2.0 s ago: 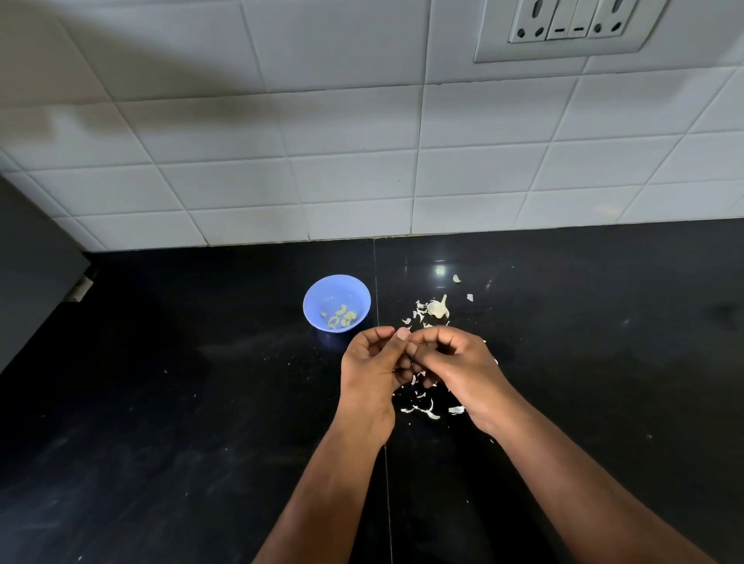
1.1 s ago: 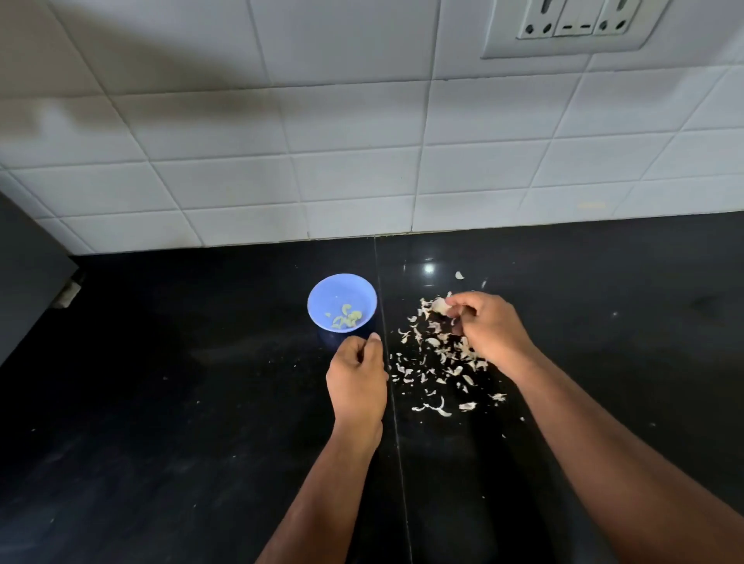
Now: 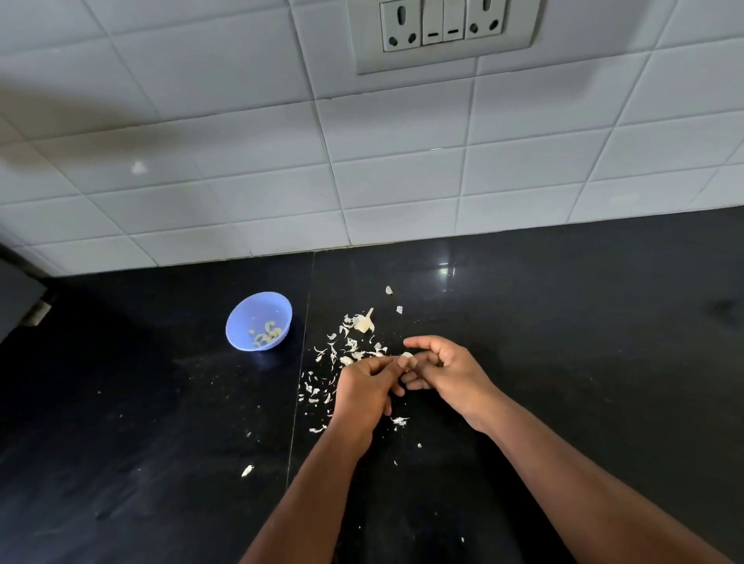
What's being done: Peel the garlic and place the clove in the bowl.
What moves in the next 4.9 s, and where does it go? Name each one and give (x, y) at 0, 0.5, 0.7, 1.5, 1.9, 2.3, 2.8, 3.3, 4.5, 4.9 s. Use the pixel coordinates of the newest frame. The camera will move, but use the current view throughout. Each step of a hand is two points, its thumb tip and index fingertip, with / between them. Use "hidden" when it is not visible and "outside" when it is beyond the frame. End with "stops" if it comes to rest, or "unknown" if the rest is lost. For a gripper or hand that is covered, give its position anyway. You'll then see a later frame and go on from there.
small garlic clove: (408, 358) (397, 350) (401, 354) (396, 367) (397, 365) (395, 365) (388, 364) hidden (356, 329) (362, 334)
left hand: (401, 357)/(407, 362) (394, 358)/(393, 358) (388, 362)/(385, 364) (391, 365)/(390, 365) (393, 368)/(393, 363) (392, 368)/(388, 367) (384, 365)/(386, 367) (312, 317)/(314, 311) (358, 329)/(363, 334) (355, 338)/(364, 342)
right hand: (411, 360)/(404, 347) (401, 357)/(397, 352) (403, 360)/(399, 355) (400, 373)/(395, 364) (399, 371)/(395, 364) (400, 368)/(394, 360) (391, 369)/(387, 363) (382, 323)/(377, 329) (364, 329)/(353, 323) (371, 325)/(357, 331)

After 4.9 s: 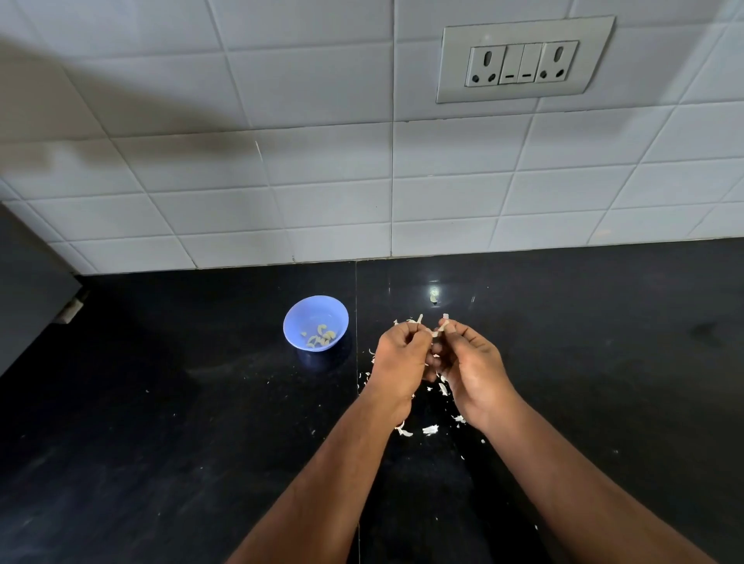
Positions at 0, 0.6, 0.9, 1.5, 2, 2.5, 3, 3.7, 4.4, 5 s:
small garlic clove: (436, 333) (439, 346) (439, 347) (440, 343) (434, 346) (427, 349) (421, 342) (425, 347) (428, 334) (415, 344)
left hand: (429, 337)/(438, 340) (438, 346)/(436, 347) (432, 343)/(439, 352) (425, 340)/(440, 356) (425, 345)/(437, 359) (423, 341)/(423, 354) (413, 337)/(423, 347) (418, 351)/(419, 345) (421, 333)/(427, 331) (407, 342)/(411, 344)
right hand: (444, 325)/(432, 330) (444, 343)/(435, 339) (447, 340)/(440, 327) (450, 339)/(449, 331) (445, 345)/(444, 339) (434, 347)/(425, 350) (433, 350)/(425, 352) (430, 345)/(425, 344) (434, 334)/(423, 339) (440, 351)/(424, 330)

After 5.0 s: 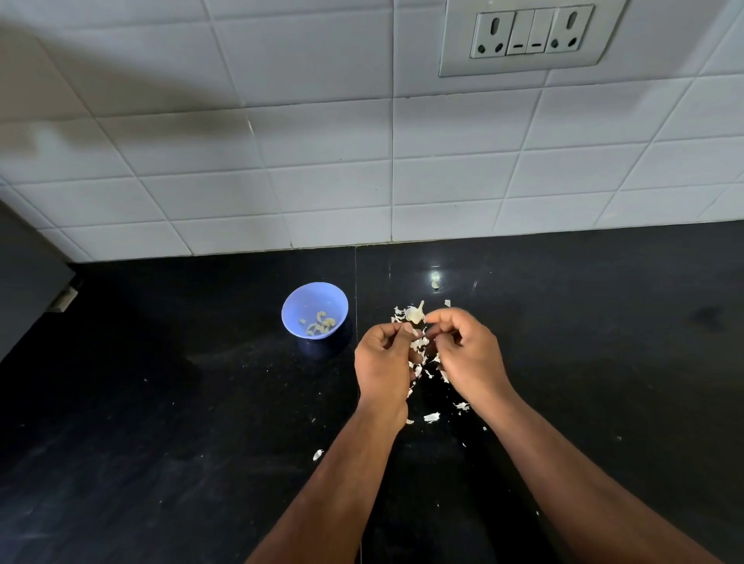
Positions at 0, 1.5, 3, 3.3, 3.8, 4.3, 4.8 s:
small garlic clove: hidden (463, 356) (438, 334) (441, 322) (441, 319) (437, 331) (435, 333)
left hand: (408, 330)/(412, 332) (405, 329)/(412, 333) (437, 340)/(424, 333) (444, 329)/(444, 324) (441, 325)/(444, 322) (437, 335)/(442, 332) (436, 342)/(442, 338)
right hand: (442, 339)/(426, 318) (466, 365)/(463, 356) (461, 333)/(454, 329) (452, 328)/(445, 320) (448, 324)/(442, 325) (444, 336)/(433, 343) (437, 336)/(435, 348)

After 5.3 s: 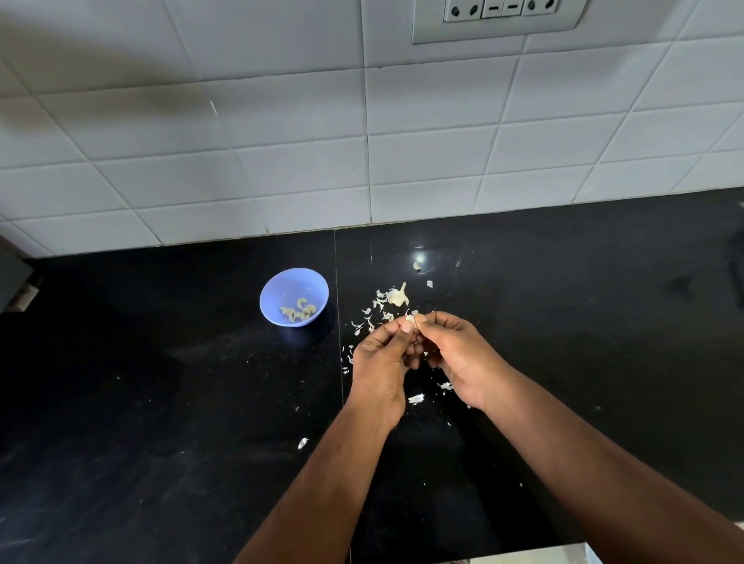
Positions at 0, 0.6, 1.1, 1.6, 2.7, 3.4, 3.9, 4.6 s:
small garlic clove: (410, 320) (407, 317) (411, 317) (407, 310) (427, 308) (423, 314) (430, 304) (419, 304)
left hand: (412, 326)/(419, 325) (406, 319)/(412, 324) (409, 320)/(412, 318) (407, 312)/(410, 309) (422, 310)/(423, 312) (422, 319)/(426, 318) (408, 329)/(413, 334) (421, 310)/(424, 312)
right hand: (415, 317)/(411, 331) (414, 324)/(417, 325) (417, 320)/(413, 323) (413, 314)/(407, 315) (431, 311)/(421, 299) (431, 310)/(424, 315) (434, 306)/(424, 307) (429, 312)/(422, 299)

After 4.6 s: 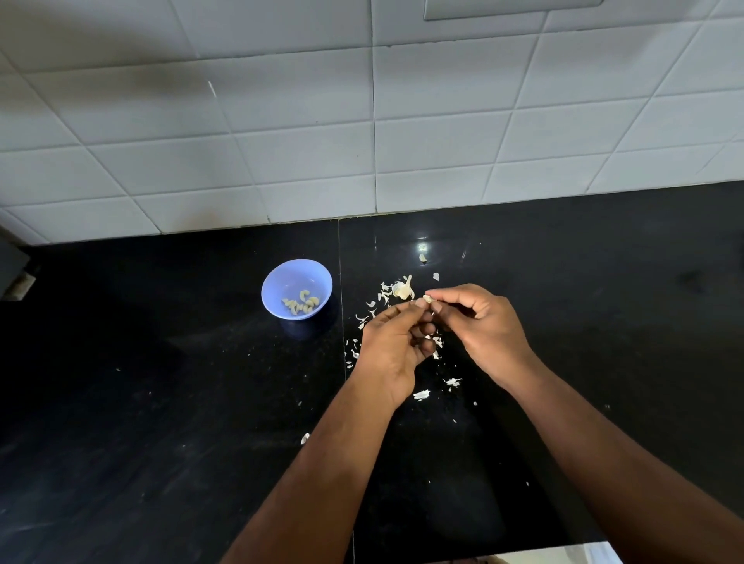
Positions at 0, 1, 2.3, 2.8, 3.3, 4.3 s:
small garlic clove: (427, 299) (420, 295) (423, 307) (421, 313) (409, 303) (421, 306)
left hand: (428, 305)/(432, 307) (420, 303)/(421, 306) (421, 303)/(425, 311) (414, 311)/(423, 321) (404, 304)/(413, 311) (415, 309)/(418, 310)
right hand: (436, 307)/(429, 293) (426, 301)/(415, 296) (436, 305)/(435, 283) (432, 318)/(433, 314) (429, 312)/(426, 296) (425, 308)/(425, 291)

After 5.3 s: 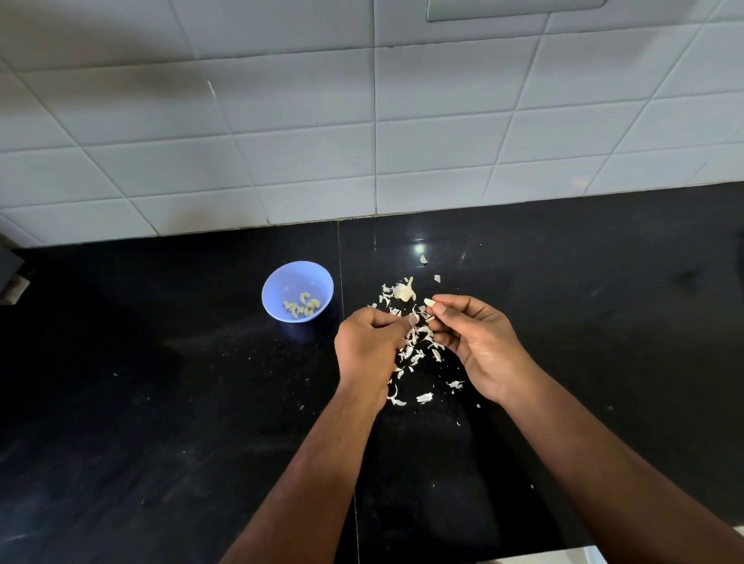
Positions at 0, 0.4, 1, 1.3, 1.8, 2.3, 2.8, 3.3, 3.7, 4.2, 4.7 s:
small garlic clove: (430, 302) (424, 308) (415, 315) (366, 299) hidden hidden hidden hidden hidden hidden hidden
partial garlic bulb with stem: (403, 292) (403, 292) (403, 292) (401, 286) (398, 277) (401, 299) (423, 304) (417, 302) (418, 300) hidden hidden
unpeeled garlic clove: hidden hidden hidden hidden hidden hidden hidden hidden (391, 312) (400, 308) (401, 330)
left hand: (413, 315)/(399, 328) (417, 315)/(416, 315) (411, 317)/(414, 323) (347, 314)/(361, 337) (315, 317)/(329, 327) (387, 302)/(391, 299) (417, 310)/(419, 304) (413, 302)/(419, 314) (394, 306)/(394, 308) (398, 305)/(402, 311) (411, 315)/(418, 312)
right hand: (435, 311)/(432, 300) (429, 314)/(428, 308) (423, 319)/(410, 312) (369, 306)/(368, 300) (386, 275)/(378, 270) (406, 298)/(406, 295) (429, 300)/(423, 302) (419, 300)/(415, 302) (429, 310)/(422, 294) (399, 316)/(393, 303) (423, 307)/(412, 304)

